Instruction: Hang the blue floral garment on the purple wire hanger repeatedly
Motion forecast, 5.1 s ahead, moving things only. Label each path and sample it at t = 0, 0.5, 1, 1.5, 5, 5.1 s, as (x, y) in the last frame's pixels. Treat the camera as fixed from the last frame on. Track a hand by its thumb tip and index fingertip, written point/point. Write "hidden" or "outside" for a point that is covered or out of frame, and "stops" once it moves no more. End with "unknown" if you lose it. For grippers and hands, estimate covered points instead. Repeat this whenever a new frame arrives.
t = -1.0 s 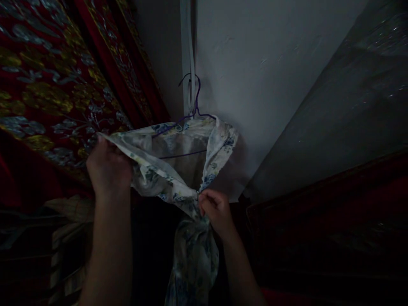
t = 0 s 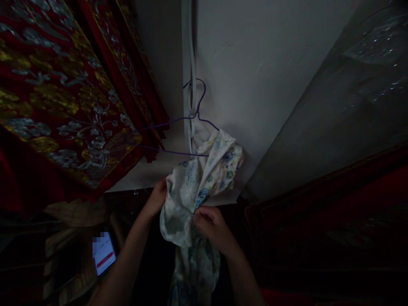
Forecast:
white dress with blue floral print: (194, 208) (201, 244) (203, 236) (193, 222) (210, 183) (210, 183)
purple wire hanger: (194, 123) (194, 123) (194, 123) (194, 123) (231, 94) (223, 99)
right hand: (192, 216)/(198, 228) (218, 188)/(196, 205) (201, 210)/(216, 216) (198, 160)/(194, 143) (280, 139)/(265, 143) (282, 157)/(268, 161)

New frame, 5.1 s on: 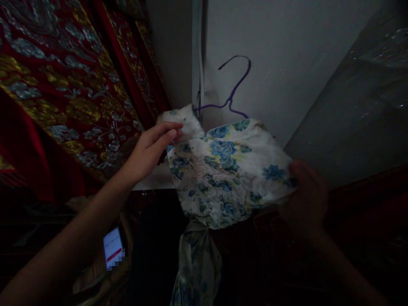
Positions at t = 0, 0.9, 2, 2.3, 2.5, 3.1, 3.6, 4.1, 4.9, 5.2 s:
white dress with blue floral print: (214, 187) (195, 208) (186, 197) (189, 199) (192, 199) (199, 193) (197, 201) (198, 191) (206, 227) (205, 233)
purple wire hanger: (228, 107) (169, 149) (195, 128) stops
left hand: (178, 131)/(184, 128) (157, 149)/(148, 132) (173, 198)/(176, 195) (175, 202)/(182, 197) (192, 212)/(194, 203) (201, 207)/(203, 210) (204, 147)/(210, 147) (148, 171)/(151, 177) (202, 224)/(205, 235) (201, 200)/(214, 187)
right hand: (288, 164)/(274, 168) (237, 135)/(232, 144) (192, 201)/(190, 211) (197, 204)/(196, 214) (192, 208)/(194, 222) (210, 137)/(208, 149) (205, 147)/(204, 160) (193, 197)/(194, 211) (218, 196)/(205, 200) (206, 213)/(196, 207)

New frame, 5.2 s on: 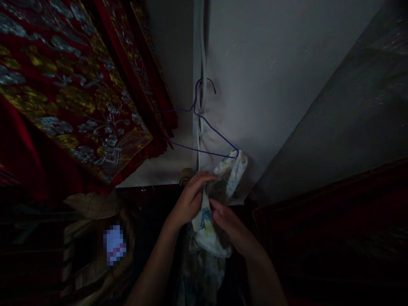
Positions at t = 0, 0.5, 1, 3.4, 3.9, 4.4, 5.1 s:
white dress with blue floral print: (209, 229) (218, 228) (201, 213) (217, 207) (177, 239) (201, 180) (198, 192)
purple wire hanger: (195, 119) (195, 119) (195, 119) (157, 138) (170, 169) (216, 104) (211, 117)
left hand: (204, 196)/(218, 183) (199, 209)/(202, 207) (167, 200)/(172, 192) (173, 131)/(167, 142) (211, 150)/(218, 160) (177, 184)/(181, 173) (190, 204)/(185, 195)
right hand: (210, 209)/(199, 203) (244, 183)/(241, 184) (220, 142)/(215, 137) (242, 138)/(221, 160) (193, 175)/(193, 153) (230, 148)/(243, 126) (201, 212)/(198, 220)

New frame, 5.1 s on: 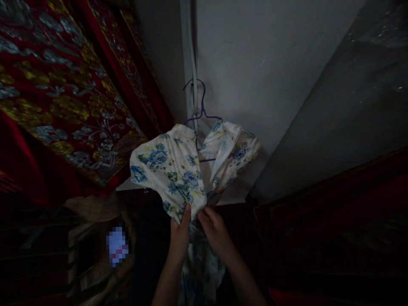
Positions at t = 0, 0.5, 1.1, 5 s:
white dress with blue floral print: (194, 191) (195, 190) (199, 184) (201, 204)
purple wire hanger: (203, 119) (203, 119) (203, 119) (213, 127)
left hand: (186, 204)/(182, 195) (199, 217)/(183, 204) (217, 212)/(211, 206) (165, 140)/(176, 137)
right hand: (198, 211)/(196, 219) (203, 209)/(206, 225) (213, 125)/(209, 136) (230, 171)/(230, 174)

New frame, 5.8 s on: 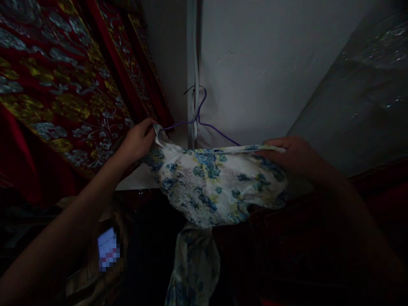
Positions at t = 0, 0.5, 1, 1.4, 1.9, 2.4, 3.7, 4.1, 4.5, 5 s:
white dress with blue floral print: (204, 200) (205, 194) (213, 194) (192, 244) (171, 238) (192, 193) (182, 198) (182, 199) (190, 199) (192, 202)
purple wire hanger: (198, 125) (203, 123) (221, 101) (167, 175) (152, 198) (188, 102) (192, 121) stops
left hand: (156, 131)/(162, 129) (159, 136)/(157, 140) (163, 106)/(172, 103) (186, 153)/(187, 166) (190, 181)/(196, 184) (150, 167)/(165, 170) (173, 224)/(175, 212) (165, 212)/(156, 204) (192, 225)/(197, 227) (192, 222)/(192, 228)

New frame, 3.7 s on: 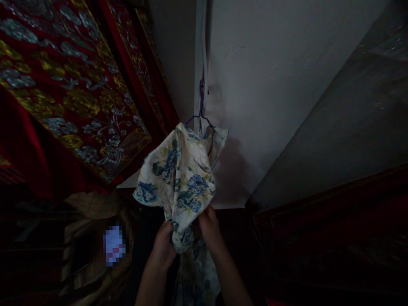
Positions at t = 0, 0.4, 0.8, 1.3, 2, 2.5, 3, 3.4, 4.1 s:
white dress with blue floral print: (188, 196) (188, 197) (196, 197) (198, 200) (205, 192) (199, 190) (207, 197) (204, 194) (197, 200)
left hand: (180, 221)/(182, 210) (171, 210)/(162, 201) (198, 223)/(204, 225) (199, 220)/(199, 226) (214, 224)/(214, 229) (220, 228)/(223, 229) (211, 143)/(214, 140) (200, 128)/(200, 129) (163, 192)/(167, 194)
right hand: (194, 204)/(192, 202) (207, 204)/(207, 218) (195, 225)/(193, 234) (198, 213)/(194, 223) (216, 125)/(211, 134) (206, 146)/(207, 142) (214, 146)/(208, 150) (207, 146)/(215, 152) (204, 203)/(202, 187)

